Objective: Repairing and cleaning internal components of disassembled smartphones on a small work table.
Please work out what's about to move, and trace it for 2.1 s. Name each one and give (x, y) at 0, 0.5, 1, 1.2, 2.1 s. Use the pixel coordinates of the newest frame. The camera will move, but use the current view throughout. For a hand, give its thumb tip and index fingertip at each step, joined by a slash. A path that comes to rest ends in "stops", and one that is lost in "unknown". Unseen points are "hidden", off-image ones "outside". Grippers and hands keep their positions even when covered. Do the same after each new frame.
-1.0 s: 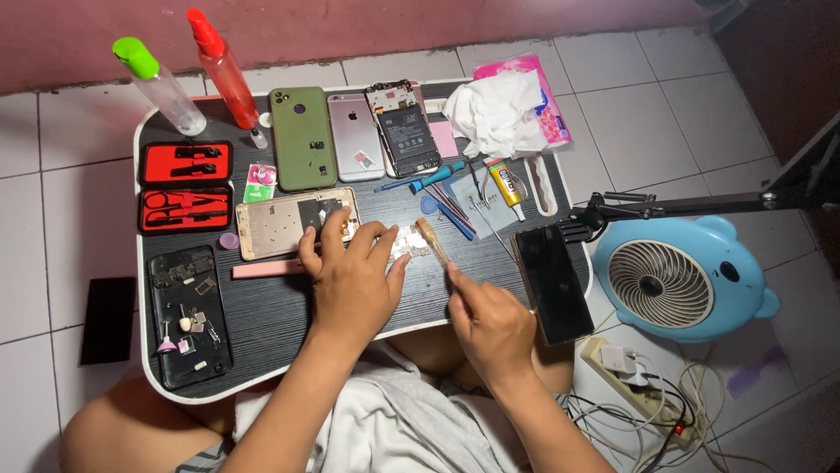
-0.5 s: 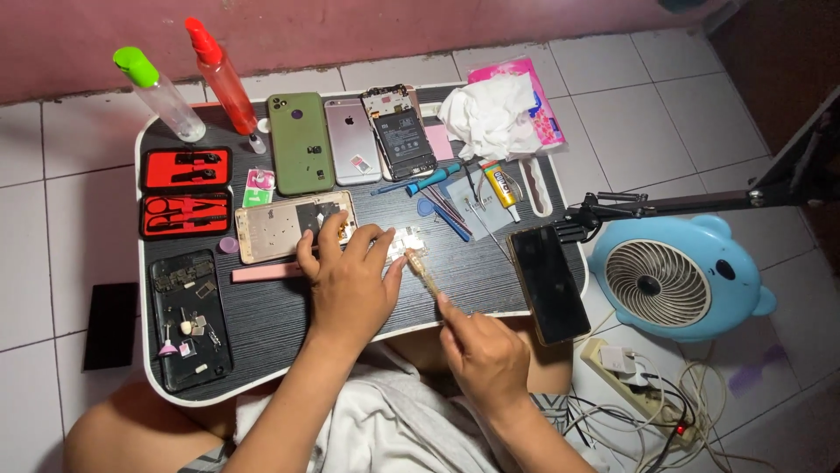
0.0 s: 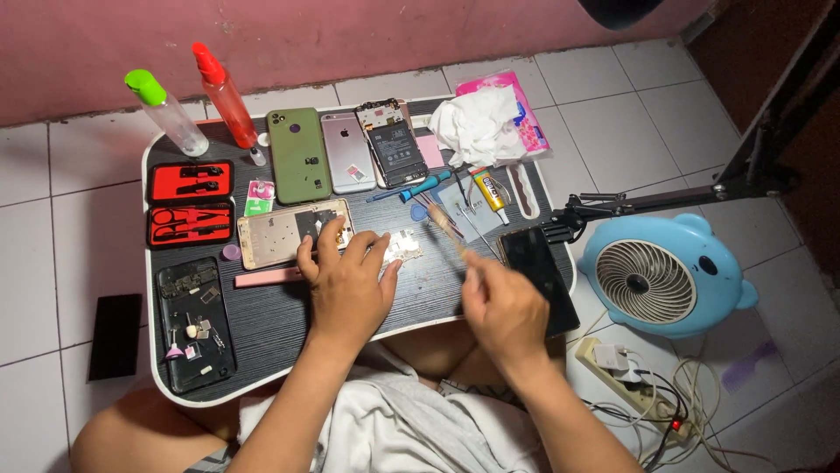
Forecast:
amber cleaning toothbrush: (455, 238) (462, 186) (469, 206) stops
pink pen-shaped rotary tool: (280, 276) (312, 271) (392, 294) (401, 298) (405, 286)
left hand: (399, 258)/(387, 235) (333, 282)/(327, 262) (380, 308)/(389, 279) (400, 332)/(407, 281) (409, 314)/(422, 266)
right hand: (471, 276)/(466, 260) (470, 214)/(472, 201) (417, 342)/(403, 314) (437, 335)/(408, 322) (428, 333)/(413, 306)

